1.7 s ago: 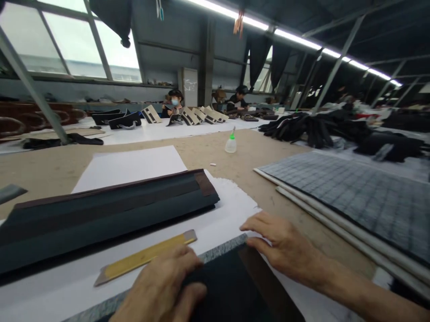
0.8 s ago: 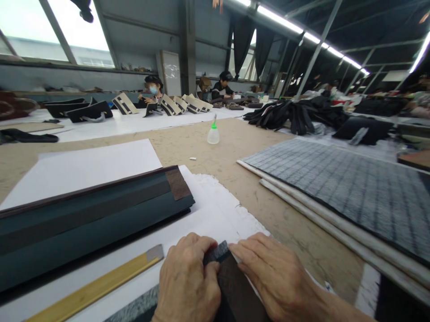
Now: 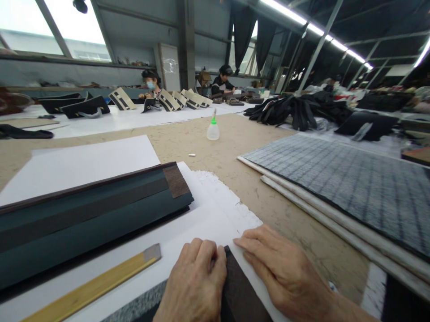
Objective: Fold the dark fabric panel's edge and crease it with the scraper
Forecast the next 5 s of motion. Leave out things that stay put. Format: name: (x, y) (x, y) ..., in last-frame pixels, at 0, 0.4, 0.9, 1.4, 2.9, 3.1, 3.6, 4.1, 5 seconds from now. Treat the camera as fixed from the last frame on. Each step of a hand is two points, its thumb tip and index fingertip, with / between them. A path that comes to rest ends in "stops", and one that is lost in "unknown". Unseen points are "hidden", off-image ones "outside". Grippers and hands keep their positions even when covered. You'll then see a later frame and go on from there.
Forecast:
dark fabric panel with brown trim: (232, 300) (233, 299) (212, 309) (212, 311) outside outside outside outside outside
yellow bamboo scraper: (97, 286) (97, 286) (97, 286) (97, 286) (97, 286) (97, 286) (91, 283) (162, 226) (244, 241)
left hand: (203, 267)/(225, 248) (208, 271)/(227, 252) (184, 275)/(211, 259) (192, 279)/(212, 259) (148, 305)/(175, 285) (157, 297)/(174, 280) (153, 309)/(174, 288) (142, 306)/(175, 288) (161, 301)/(189, 278)
right hand: (252, 250)/(234, 251) (254, 257)/(230, 252) (250, 264)/(225, 256) (253, 265)/(226, 260) (244, 257)/(217, 266) (198, 238)/(186, 250) (143, 257)/(133, 256) (199, 226)/(191, 229) (260, 235)/(241, 233)

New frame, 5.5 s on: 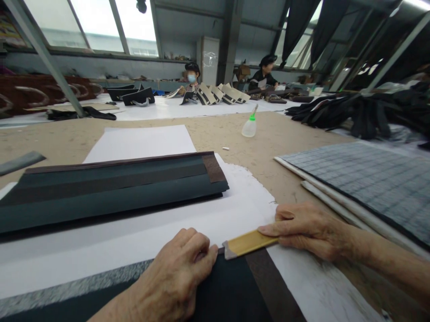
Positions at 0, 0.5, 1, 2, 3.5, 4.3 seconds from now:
dark fabric panel with brown trim: (205, 300) (207, 298) (179, 304) (151, 311) outside outside
yellow bamboo scraper: (262, 238) (251, 238) (238, 240) (204, 244) (144, 254) (100, 265)
left hand: (198, 266)/(222, 253) (199, 256)/(219, 240) (174, 258)/(199, 257) (150, 277)/(173, 263) (69, 293)/(107, 276) (17, 307)/(62, 289)
right hand: (279, 237)/(258, 232) (266, 237)/(246, 233) (258, 237)/(238, 234) (228, 239)/(210, 238) (177, 244)/(162, 248) (148, 248)/(129, 256)

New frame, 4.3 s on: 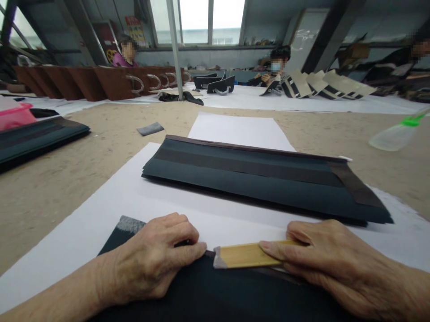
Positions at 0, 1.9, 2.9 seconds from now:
dark fabric panel with brown trim: (222, 297) (141, 279) (125, 270)
yellow bamboo scraper: (262, 254) (210, 238) (181, 229)
left hand: (186, 247)/(211, 251) (117, 233)/(144, 229) (104, 228)/(129, 227)
right hand: (291, 257)/(260, 251) (236, 237)/(213, 229) (210, 227)/(182, 222)

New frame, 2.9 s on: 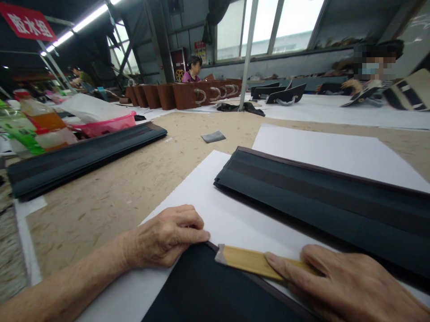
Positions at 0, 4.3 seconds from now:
yellow bamboo scraper: (265, 265) outside

